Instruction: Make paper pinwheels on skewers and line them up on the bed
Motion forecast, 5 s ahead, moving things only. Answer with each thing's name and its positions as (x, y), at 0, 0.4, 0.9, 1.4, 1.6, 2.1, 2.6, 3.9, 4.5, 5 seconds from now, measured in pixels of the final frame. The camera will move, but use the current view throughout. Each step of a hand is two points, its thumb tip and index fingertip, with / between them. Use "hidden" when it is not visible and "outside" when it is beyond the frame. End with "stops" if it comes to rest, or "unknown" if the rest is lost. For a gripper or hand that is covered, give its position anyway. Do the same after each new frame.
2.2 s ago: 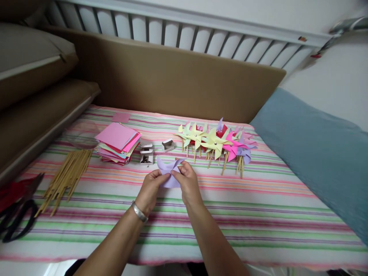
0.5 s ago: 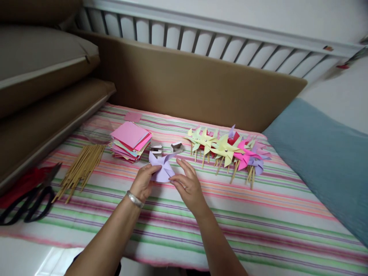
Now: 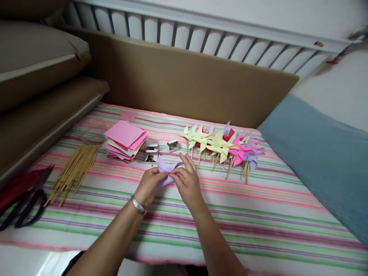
lavender paper pinwheel: (167, 172) (168, 173) (169, 172) (168, 172) (170, 174) (158, 164) (114, 146) (145, 164) (151, 162) (159, 166)
small metal pin: hidden hidden hidden hidden hidden hidden hidden hidden (177, 180) (180, 171)
left hand: (171, 172)/(171, 171) (172, 174)/(172, 171) (172, 173)/(173, 172) (170, 173)/(169, 170) (172, 175)/(172, 172) (157, 163)/(156, 162) (114, 146)/(113, 148) (146, 165)/(144, 164) (152, 162)/(150, 161) (160, 166)/(158, 166)
right hand: (172, 173)/(170, 174) (173, 173)/(171, 174) (174, 173)/(172, 173) (179, 168)/(184, 157) (173, 174)/(172, 171) (173, 168)/(170, 167) (149, 157)/(149, 158) (178, 186)/(175, 182) (180, 180)/(176, 176) (182, 173)/(179, 171)

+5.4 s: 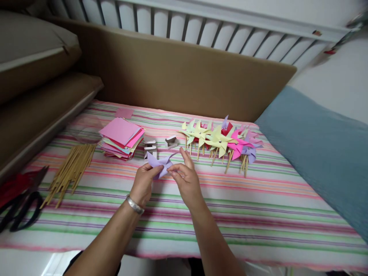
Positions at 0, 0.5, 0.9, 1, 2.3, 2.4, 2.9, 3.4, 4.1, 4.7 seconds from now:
lavender paper pinwheel: (162, 166) (163, 167) (164, 167) (164, 167) (167, 171) (167, 171) (168, 170) (168, 171) (169, 172) (83, 253)
left hand: (164, 166)/(164, 162) (168, 167)/(168, 164) (167, 168)/(167, 165) (167, 167)/(167, 164) (171, 172)/(170, 170) (171, 172)/(170, 169) (172, 171)/(172, 167) (172, 172)/(171, 168) (173, 174)/(172, 168) (82, 249)/(86, 241)
right hand: (171, 171)/(167, 172) (170, 171)/(168, 171) (170, 170)/(168, 171) (170, 171)/(168, 171) (171, 171)/(172, 171) (171, 171)/(172, 171) (171, 170)/(173, 171) (172, 171)/(173, 171) (171, 171)/(175, 165) (117, 190)/(115, 184)

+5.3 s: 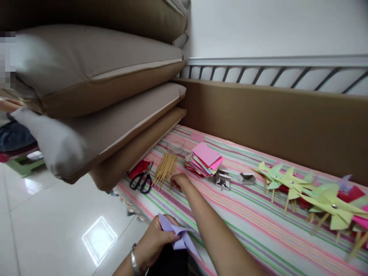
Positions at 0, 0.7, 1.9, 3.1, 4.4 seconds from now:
lavender paper pinwheel: (179, 235) (239, 176) (284, 218) (280, 214) (239, 176)
wooden skewer: (171, 181) hidden (283, 205) (278, 203) (259, 194)
left hand: (182, 236)/(178, 228) (251, 179)/(244, 175) (284, 208)/(292, 210) (277, 205)/(282, 205) unknown
right hand: (170, 181)/(172, 182) (226, 208)/(225, 208) (290, 207)/(286, 207) (286, 208)/(282, 204) (271, 205)/(269, 203)

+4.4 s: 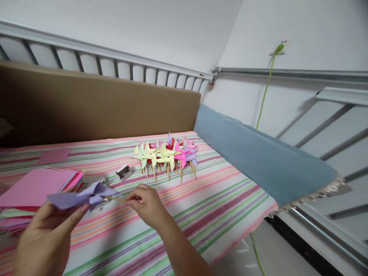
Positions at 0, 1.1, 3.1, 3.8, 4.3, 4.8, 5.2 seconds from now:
lavender paper pinwheel: (89, 196) (148, 160) stops
wooden skewer: (117, 199) (151, 175) stops
pink paper square: (37, 186) (37, 186) (37, 186) (51, 185) (54, 180) (41, 171) (78, 194)
right hand: (128, 201)/(125, 201) (150, 183)/(152, 182) (131, 215)/(133, 220) (131, 215)/(130, 220) (131, 216)/(129, 220) (133, 210)/(131, 211) (134, 203)/(120, 211)

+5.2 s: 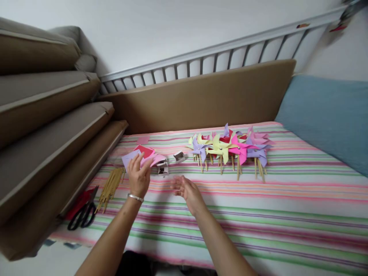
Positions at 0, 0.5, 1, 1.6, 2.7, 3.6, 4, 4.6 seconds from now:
pink paper square: (153, 159) (173, 185) (173, 179) (161, 167) (170, 171) (172, 176) (173, 176) (181, 168)
left hand: (151, 167)/(155, 161) (157, 196)/(152, 183) (161, 170)/(167, 171) (159, 167)/(160, 163) (168, 169)/(168, 171) (172, 175)/(173, 171) (173, 176)/(173, 172) (157, 165)/(169, 165)
right hand: (183, 175)/(175, 179) (176, 187)/(176, 182) (177, 181)/(178, 177) (171, 177)/(166, 172) (173, 175)/(173, 176) (175, 173)/(177, 169) (174, 173)/(175, 174) (184, 165)/(186, 164)

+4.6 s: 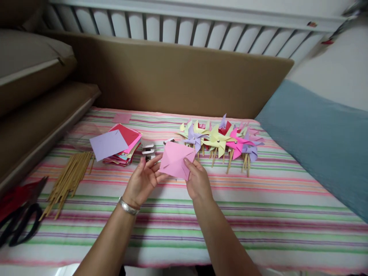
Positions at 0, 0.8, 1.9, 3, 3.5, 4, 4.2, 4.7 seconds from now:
pink paper square: (177, 160) (151, 161) (164, 167) (167, 173) (170, 169) stops
left hand: (148, 156)/(163, 156) (152, 161)/(154, 155) (165, 167)/(165, 164) (169, 174)/(168, 168) (169, 170)/(169, 171) stops
right hand: (184, 158)/(184, 156) (163, 177)/(154, 175) (167, 170)/(166, 171) (169, 174)/(174, 154) (170, 169)/(173, 160) stops

